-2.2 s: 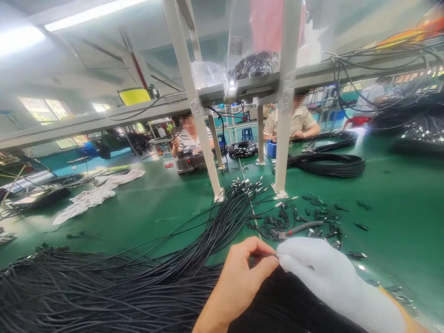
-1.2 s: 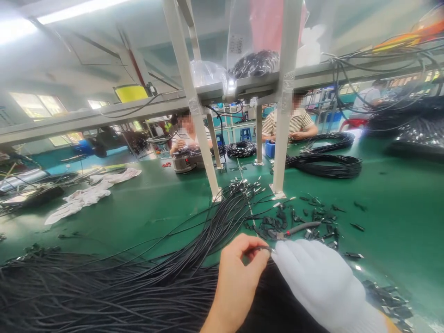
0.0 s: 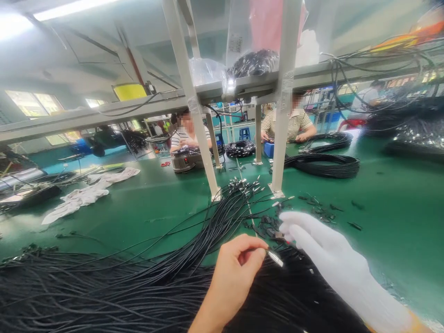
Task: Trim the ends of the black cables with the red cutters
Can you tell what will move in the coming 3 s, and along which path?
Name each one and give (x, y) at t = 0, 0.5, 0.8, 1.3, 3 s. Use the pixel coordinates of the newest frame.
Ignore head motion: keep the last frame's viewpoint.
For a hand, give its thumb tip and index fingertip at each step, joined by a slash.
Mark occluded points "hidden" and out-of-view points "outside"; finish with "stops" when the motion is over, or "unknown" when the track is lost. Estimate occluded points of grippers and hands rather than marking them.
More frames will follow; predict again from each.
black cable with metal plug: (269, 253) (272, 254) (272, 249) (279, 260) (282, 253)
left hand: (265, 251)/(273, 255) (270, 253)/(276, 260) (268, 249)/(275, 252) (278, 257)/(279, 258) (271, 261)/(283, 260)
right hand: (289, 228)/(280, 220) (280, 248)/(288, 265) (290, 227)/(290, 239) (276, 257)/(287, 279) unknown

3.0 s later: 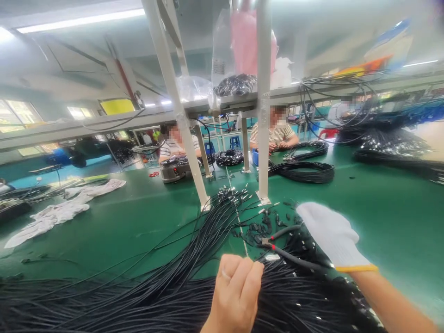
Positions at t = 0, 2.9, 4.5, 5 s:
red-handled cutters: (275, 242) hidden (259, 235) (258, 232)
black cable with metal plug: (264, 260) (245, 243) (246, 228) (245, 227)
left hand: (254, 268)/(265, 267) (256, 261)/(261, 267) (256, 237)/(256, 241) (251, 240)/(251, 249)

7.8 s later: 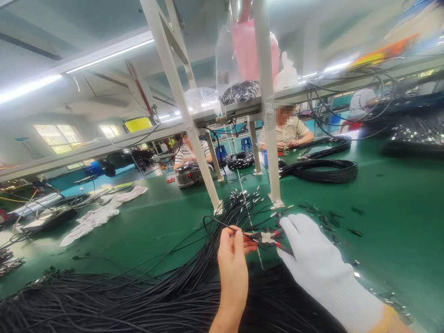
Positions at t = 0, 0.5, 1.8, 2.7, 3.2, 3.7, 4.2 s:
left hand: (239, 229)/(242, 233) (241, 229)/(244, 233) (249, 230)/(247, 228) (256, 234)/(252, 236) stops
right hand: (283, 240)/(282, 220) (284, 240)/(284, 221) (289, 240)/(288, 234) (287, 244)/(287, 240) (286, 243)/(285, 231) (287, 243)/(286, 232) (287, 242)/(284, 228)

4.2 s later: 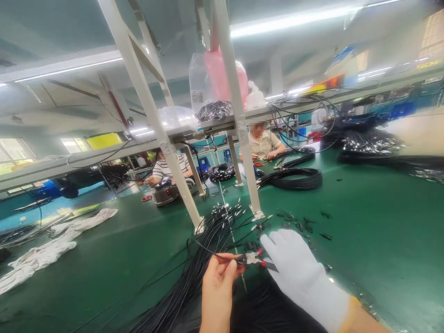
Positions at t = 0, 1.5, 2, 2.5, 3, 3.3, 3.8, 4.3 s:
red-handled cutters: (262, 259) (262, 261) (261, 263) (256, 270) (262, 259) (259, 266) (259, 269) (263, 273)
black cable with metal plug: (240, 259) (240, 260) (239, 262) (230, 260) (230, 266) (230, 270) (234, 274) (237, 281)
left hand: (239, 257)/(236, 258) (239, 260)/(233, 260) (236, 263)/(232, 262) (230, 261)/(229, 256) (228, 254)/(229, 256) (231, 259)/(234, 259) (236, 263)/(238, 265) (241, 267)/(239, 275)
right hand: (269, 259)/(265, 244) (269, 262)/(269, 253) (268, 266)/(271, 260) (261, 274)/(269, 279) (266, 261)/(268, 249) (267, 264)/(261, 247) stops

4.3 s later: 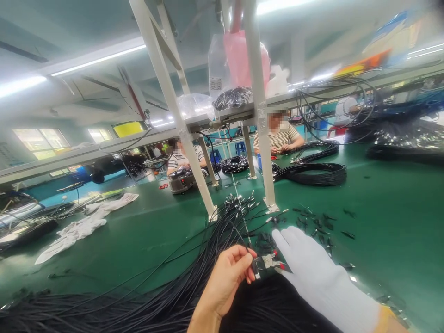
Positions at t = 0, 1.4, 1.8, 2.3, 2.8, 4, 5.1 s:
black cable with metal plug: (253, 265) (255, 268) (253, 261) (251, 254) (254, 253) (253, 253) (256, 250)
left hand: (257, 252)/(254, 260) (262, 256)/(257, 266) (252, 251)/(251, 255) (250, 243)/(249, 247) (252, 243)/(254, 248) (251, 246)/(250, 248) (254, 244)/(253, 243)
right hand: (283, 255)/(276, 234) (295, 260)/(289, 261) (283, 262)/(290, 262) (281, 256)/(286, 254) (284, 259)/(290, 258) (279, 257)/(285, 257) (284, 257)/(287, 255)

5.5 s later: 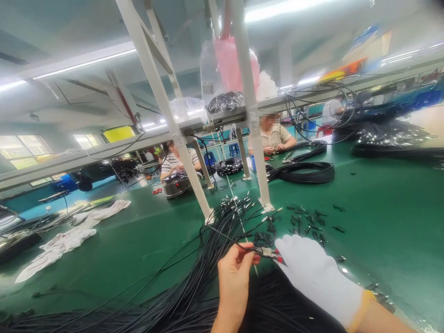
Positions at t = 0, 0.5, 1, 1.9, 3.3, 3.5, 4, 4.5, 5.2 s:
red-handled cutters: (277, 256) (271, 258) (266, 260) (277, 249) (279, 262) (280, 266) (275, 260) (299, 241) (291, 237)
black cable with metal plug: (255, 250) (250, 250) (248, 249) (238, 249) (255, 255) (254, 256) (253, 247) (261, 262) (258, 255)
left hand: (255, 250)/(254, 246) (249, 255)/(248, 245) (247, 253)/(249, 243) (235, 238)/(241, 242) (263, 257)/(258, 273) (259, 259)/(257, 279) (258, 249)/(258, 266) (267, 255)/(267, 273) (261, 254)/(268, 260)
right hand: (282, 254)/(286, 254) (281, 256)/(282, 253) (285, 259)/(281, 262) (280, 248)/(279, 243) (282, 259)/(287, 263) (278, 268)/(294, 280) (267, 268)/(275, 297) (287, 219)/(285, 244) (289, 235)/(288, 230)

